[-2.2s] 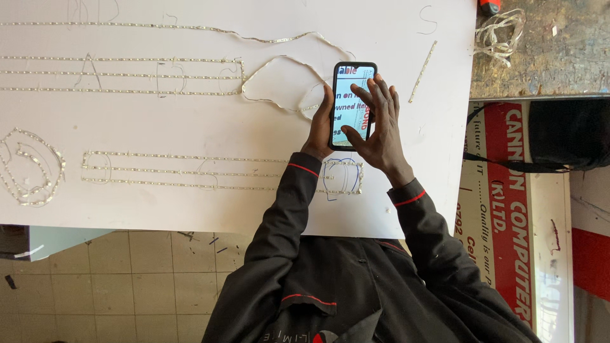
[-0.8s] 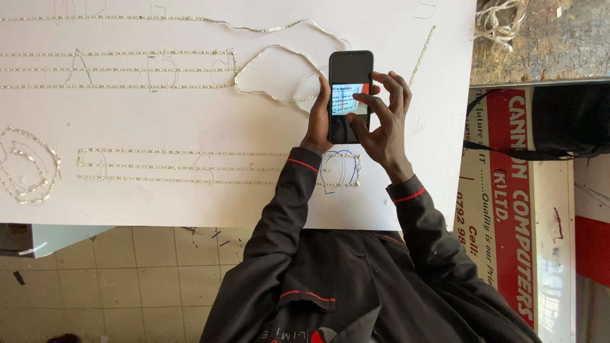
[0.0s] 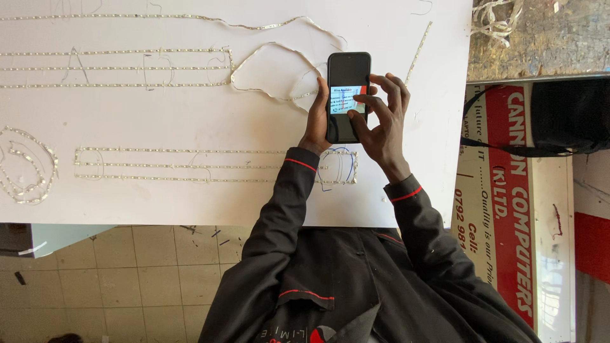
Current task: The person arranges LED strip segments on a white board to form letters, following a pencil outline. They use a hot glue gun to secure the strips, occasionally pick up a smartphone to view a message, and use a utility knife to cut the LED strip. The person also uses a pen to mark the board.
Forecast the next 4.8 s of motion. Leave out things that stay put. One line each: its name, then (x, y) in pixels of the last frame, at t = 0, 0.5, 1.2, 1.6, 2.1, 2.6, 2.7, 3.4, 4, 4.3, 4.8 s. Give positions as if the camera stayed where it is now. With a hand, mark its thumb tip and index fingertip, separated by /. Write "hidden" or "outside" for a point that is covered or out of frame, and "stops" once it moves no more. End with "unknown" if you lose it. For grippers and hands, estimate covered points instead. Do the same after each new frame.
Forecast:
black smartphone: (348, 97) (336, 91) (314, 33) outside stops
long white LED strip: (257, 28) (257, 28) (257, 28) (257, 28) (231, 30) (278, 22) (278, 24) (279, 24) (274, 27) (277, 31) (287, 43)
left hand: (326, 79)/(354, 72) (306, 78)/(353, 70) (253, 59)/(281, 56) (202, 61)/(205, 52) (174, 22)/outside (183, 20)/outside (180, 23)/(152, 4) (182, 22)/(154, 4) (178, 25)/(152, 7) (189, 21)/(170, 3) outside
right hand: (349, 114)/(354, 102) (372, 107)/(356, 110) (330, 62)/(323, 59) outside (250, 27)/(251, 29) (377, 5)/(385, 18) (397, 8)/(406, 19) (430, 2)/(439, 16) (422, 6)/(432, 16) (420, 9)/(431, 12) (425, 16)/(438, 27)

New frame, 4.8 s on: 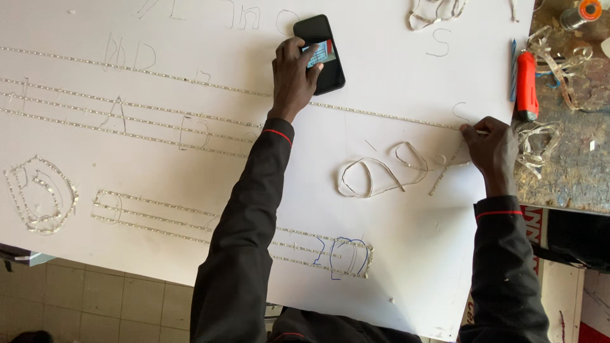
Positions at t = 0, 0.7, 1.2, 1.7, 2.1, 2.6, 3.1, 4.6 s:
long white LED strip: (319, 105) (316, 110) (338, 111) (325, 104) (321, 103) (330, 105) (329, 105) (347, 108)
left hand: (326, 60)/(323, 42) (321, 64)/(318, 49) (337, 84)/(341, 77) (339, 121)/(322, 95) (301, 110)/(264, 89) (372, 129)/(330, 101) (458, 147)/(413, 112) (466, 124)/(436, 114)
right hand: (462, 127)/(473, 140) (465, 131)/(472, 140) (464, 128)/(472, 136) (463, 125)/(471, 129) (464, 125)/(473, 129) (463, 124)/(470, 132) (463, 125)/(472, 132) (473, 131)/(460, 130)

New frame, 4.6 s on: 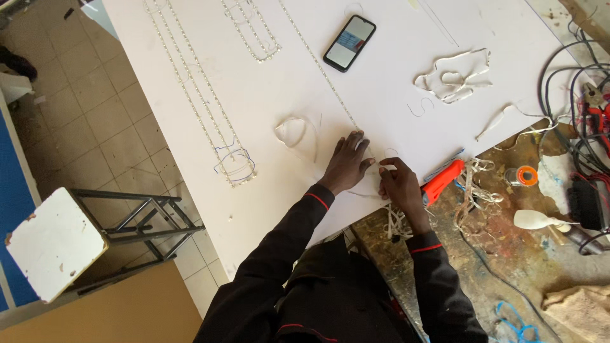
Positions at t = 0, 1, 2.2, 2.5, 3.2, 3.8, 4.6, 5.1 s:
long white LED strip: (332, 86) (347, 103) (360, 119) (359, 126) (360, 130) (345, 140) (380, 146) (384, 130)
blue pen: (443, 164) (443, 164) (443, 164) (443, 164) (443, 164) (400, 119) (459, 133) (456, 131)
tangle of white backing tape: (396, 221) (396, 221) (406, 219) (405, 217) (475, 220) (489, 209) stops
left hand: (381, 161)/(373, 141) (347, 180)/(349, 172) (349, 110)/(349, 106) (351, 127)/(352, 120) (348, 124)/(351, 116) (330, 129)/(333, 130) (380, 130)/(383, 129) (374, 88)/(380, 70)
right hand: (383, 173)/(379, 170) (385, 183)/(375, 169) (414, 218)/(415, 216) (390, 223)/(394, 213) (493, 192)/(496, 201) (389, 141)/(389, 123) (426, 168)/(434, 147) (407, 70)/(399, 70)

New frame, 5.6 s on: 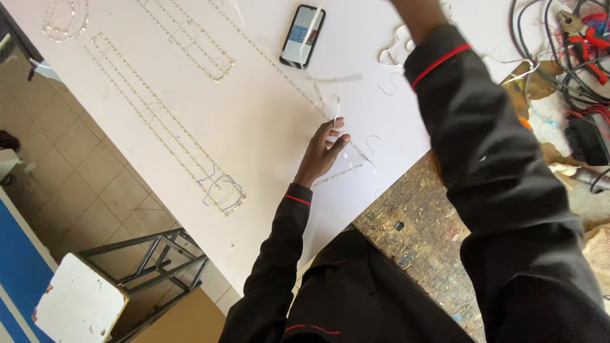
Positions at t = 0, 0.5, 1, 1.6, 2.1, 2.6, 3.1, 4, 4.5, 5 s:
black smartphone: (302, 36) (302, 36) (314, 21) (370, 20) stops
long white LED strip: (324, 107) (315, 105) (314, 107) (346, 127) (333, 112) (331, 120) stops
left hand: (350, 140)/(343, 122) (373, 147)/(374, 144) (353, 146)/(353, 151) (357, 93)/(366, 76) (362, 130)/(366, 129) (364, 162)/(365, 159) (364, 165)/(368, 163) stops

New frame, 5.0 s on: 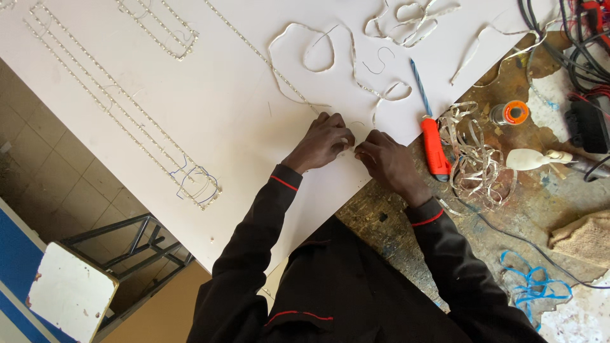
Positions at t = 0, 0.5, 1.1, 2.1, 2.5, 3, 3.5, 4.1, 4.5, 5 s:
left hand: (349, 151)/(352, 151) (348, 154)/(349, 152) (352, 152)/(353, 150) (350, 148)/(354, 149) (353, 148)/(354, 140) (360, 142)/(357, 136) (365, 140)/(361, 137) (371, 119)/(375, 127) (369, 125)/(374, 126) (365, 130)/(367, 130)
right hand: (361, 160)/(360, 159) (365, 141)/(366, 141) (362, 143)/(362, 140) (361, 143)/(360, 138) (362, 142)/(360, 122) (374, 143)/(370, 136) (376, 148)/(368, 142) (371, 158)/(365, 143) (368, 150)/(366, 143) (368, 134)/(368, 136)

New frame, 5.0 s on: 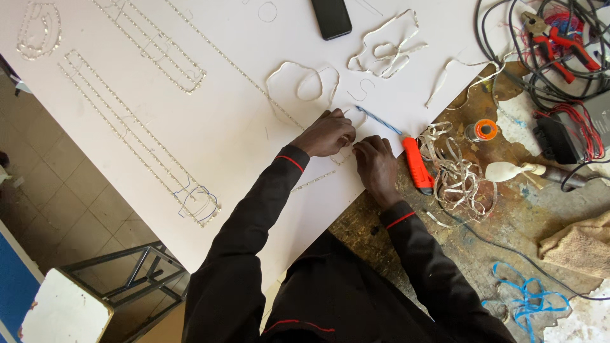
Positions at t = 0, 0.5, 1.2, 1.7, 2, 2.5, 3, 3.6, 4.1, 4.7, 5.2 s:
long white LED strip: (297, 124) (294, 125) (291, 117) (299, 124) (291, 116) (289, 116) (290, 116) (289, 119) (290, 116) (283, 116) (300, 129)
left hand: (353, 148)/(354, 148) (350, 143)/(344, 144) (342, 140)/(331, 134) (303, 83)/(293, 80) (342, 141)/(339, 134) (344, 139)/(336, 135) (343, 140)/(336, 136) (344, 140)/(337, 134) (346, 142)/(340, 134) (343, 137)/(329, 128) (311, 125)/(302, 121)
right hand: (355, 152)/(356, 154) (355, 154)/(354, 149) (356, 155)/(355, 156) (357, 155)/(354, 155) (358, 157)/(355, 156) (357, 160)/(355, 161) (359, 161)/(355, 157) (365, 155)/(350, 140) (366, 151)/(345, 136) (358, 159)/(347, 147) (342, 162)/(347, 152)

